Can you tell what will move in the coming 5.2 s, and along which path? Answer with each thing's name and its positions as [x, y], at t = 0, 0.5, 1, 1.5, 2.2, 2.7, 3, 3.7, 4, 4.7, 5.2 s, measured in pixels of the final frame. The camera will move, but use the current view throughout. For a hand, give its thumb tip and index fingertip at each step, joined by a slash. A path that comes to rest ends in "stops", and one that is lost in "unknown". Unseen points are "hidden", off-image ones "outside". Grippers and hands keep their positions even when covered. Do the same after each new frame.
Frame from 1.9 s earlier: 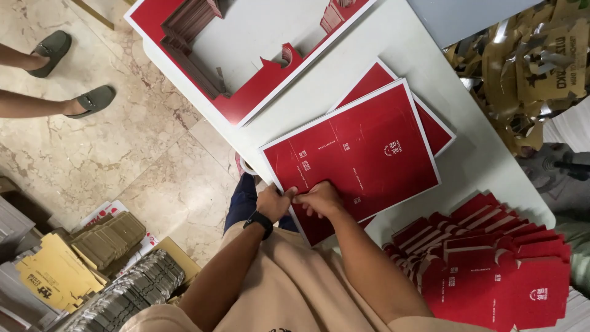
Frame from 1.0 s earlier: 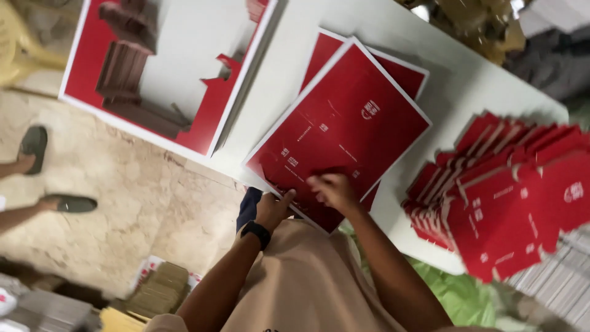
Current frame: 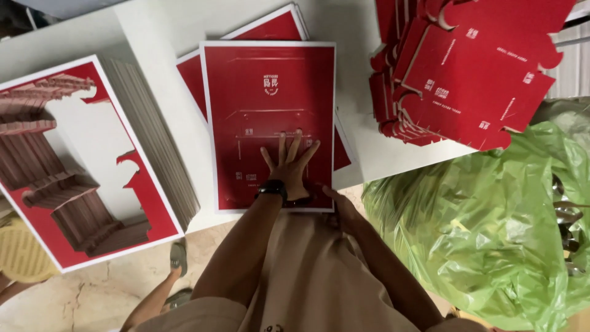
bundle of red die-cut sheets with white borders: [270, 126] [271, 126] [271, 128] [287, 143] [283, 135] [282, 133] [276, 141] [277, 144] [263, 154] [242, 205] [284, 135]
left hand: [302, 191]/[318, 140] [301, 167]/[319, 144] [226, 173]/[207, 164] [253, 189]/[244, 186] [249, 210]/[231, 220] [283, 219]/[271, 224] [266, 218]/[258, 224] [267, 215]/[262, 219] [210, 218]/[254, 215] [259, 232]/[256, 215] [269, 197]/[262, 201]
right hand: [322, 183]/[317, 196] [300, 188]/[319, 204] [314, 189]/[328, 197] [250, 205]/[269, 208] [251, 198]/[266, 207] [263, 216]/[280, 213] [261, 226]/[280, 220] [262, 203]/[280, 210] [290, 227]/[272, 201] [188, 209]/[185, 173] [267, 207]/[286, 205]

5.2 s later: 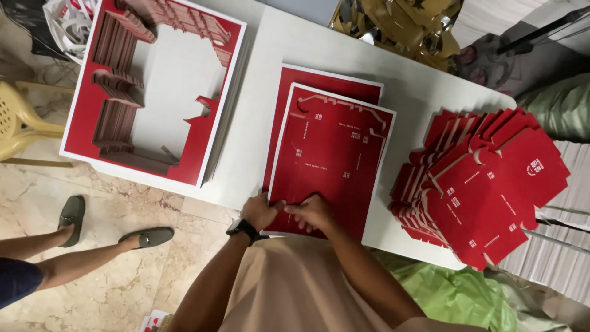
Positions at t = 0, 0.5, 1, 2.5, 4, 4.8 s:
bundle of red die-cut sheets with white borders: [330, 164] [336, 163] [336, 161] [321, 164] [317, 170] [309, 162]
left hand: [287, 204]/[273, 205] [289, 203]/[277, 208] [298, 209]/[275, 198] [330, 214]/[361, 166] [330, 201]/[363, 163] [354, 173]/[350, 129]
right hand: [283, 210]/[296, 219] [292, 206]/[298, 214] [296, 202]/[297, 212] [345, 200]/[334, 215] [350, 202]/[332, 206] [329, 197]/[336, 201]

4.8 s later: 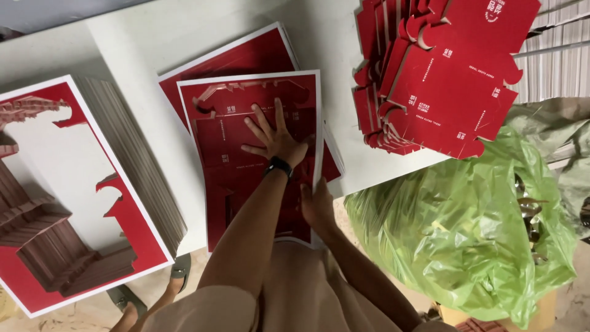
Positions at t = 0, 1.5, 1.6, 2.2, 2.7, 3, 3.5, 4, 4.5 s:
bundle of red die-cut sheets with white borders: [258, 161] [263, 164] [262, 163] [256, 173] [269, 168] [283, 172] [277, 172] [279, 168] [273, 176]
left hand: [308, 140]/[275, 100] [308, 171]/[285, 120] [306, 166]/[286, 119] [297, 164]/[278, 128] [227, 182]/[208, 181] [247, 194]/[229, 194] [224, 184]/[226, 200] [228, 180]/[227, 190] [223, 189]/[221, 197]
right hand: [298, 183]/[310, 177] [314, 162]/[324, 169] [305, 157]/[321, 168] [283, 181]/[309, 193] [304, 163]/[310, 162] [226, 184]/[241, 192] [231, 202]/[252, 213] [241, 198]/[247, 207] [242, 203]/[251, 204]

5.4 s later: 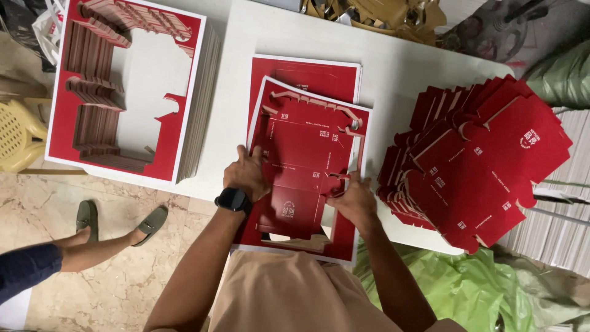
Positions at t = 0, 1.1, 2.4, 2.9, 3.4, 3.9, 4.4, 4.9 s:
bundle of red die-cut sheets with white borders: [302, 172] [112, 80] [122, 89] stops
bundle of red cut-out box blanks: [302, 173] [302, 173] [301, 173] [400, 198] [490, 173] [469, 163] stops
bundle of red die-cut sheets with white borders: hidden [293, 111] [293, 111] [296, 131] [296, 139] [303, 130] [291, 155] [304, 124]
left hand: [263, 189]/[258, 161] [79, 113]/[63, 77] [62, 94]/[3, 39] [243, 192]/[234, 169] [251, 191]/[242, 187] [271, 170]/[264, 176] [213, 218]/[203, 197] [192, 189]/[166, 176]
right hand: [325, 203]/[348, 177] [125, 117]/[160, 90] [287, 224]/[291, 225] [431, 257]/[439, 247] [576, 134]/[572, 127] [343, 151]/[341, 141] [363, 85]/[369, 89] [375, 114]/[375, 66]

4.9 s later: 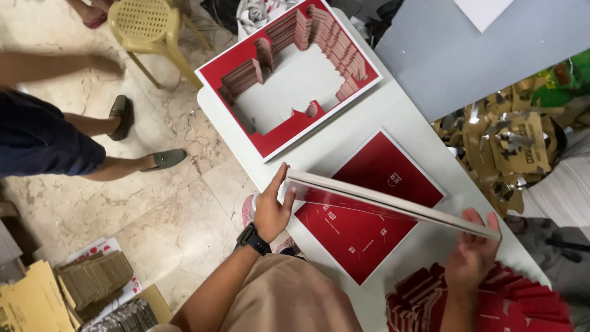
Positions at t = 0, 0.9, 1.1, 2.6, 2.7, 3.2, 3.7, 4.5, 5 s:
bundle of red die-cut sheets with white borders: [389, 205] [355, 209] [355, 210] [358, 207] [364, 209] [356, 209] [360, 208] [359, 219] [362, 226]
left hand: [293, 187]/[282, 162] [306, 228]/[294, 229] [304, 229]/[292, 230] [310, 235]/[297, 244] [317, 248]/[290, 254] [328, 268]/[372, 256] [324, 249]/[365, 252] [321, 199]/[307, 191] [320, 206]/[308, 203]
right hand: [467, 248]/[491, 217] [386, 184]/[392, 177] [310, 233]/[315, 244] [340, 242]/[333, 257] [349, 279]/[335, 291] [336, 282]/[313, 275] [343, 259]/[319, 276] [361, 284]/[364, 295] [311, 214]/[313, 229]

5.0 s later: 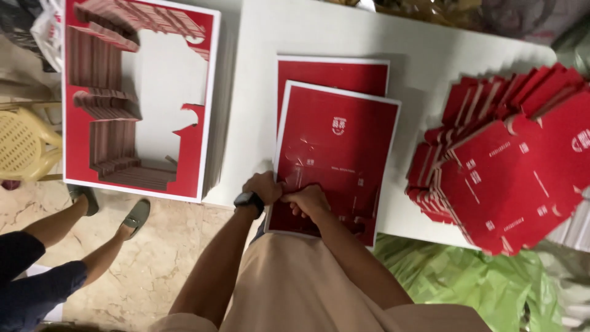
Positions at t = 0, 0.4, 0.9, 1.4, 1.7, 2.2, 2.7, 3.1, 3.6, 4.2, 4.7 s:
bundle of red die-cut sheets with white borders: [332, 164] [333, 159] [326, 158] [325, 159] [333, 158] [335, 155] [322, 162] [323, 232] [335, 155] [342, 152] [340, 150]
left hand: [282, 183]/[273, 186] [279, 190]/[267, 189] [293, 224]/[287, 225] [272, 215]/[259, 221] [287, 215]/[278, 219] [284, 216]/[273, 220] [246, 188]/[283, 212] [291, 241]/[283, 212] [303, 203]/[291, 193] [303, 200]/[292, 204] [313, 202]/[287, 196]
right hand: [279, 198]/[292, 207] [281, 197]/[289, 206] [274, 221]/[295, 228] [275, 220]/[293, 216] [283, 216]/[295, 222] [294, 214]/[300, 220] [317, 237]/[329, 227] [385, 251]/[373, 232] [335, 119]/[342, 120] [304, 205]/[314, 211] [307, 203]/[314, 210]

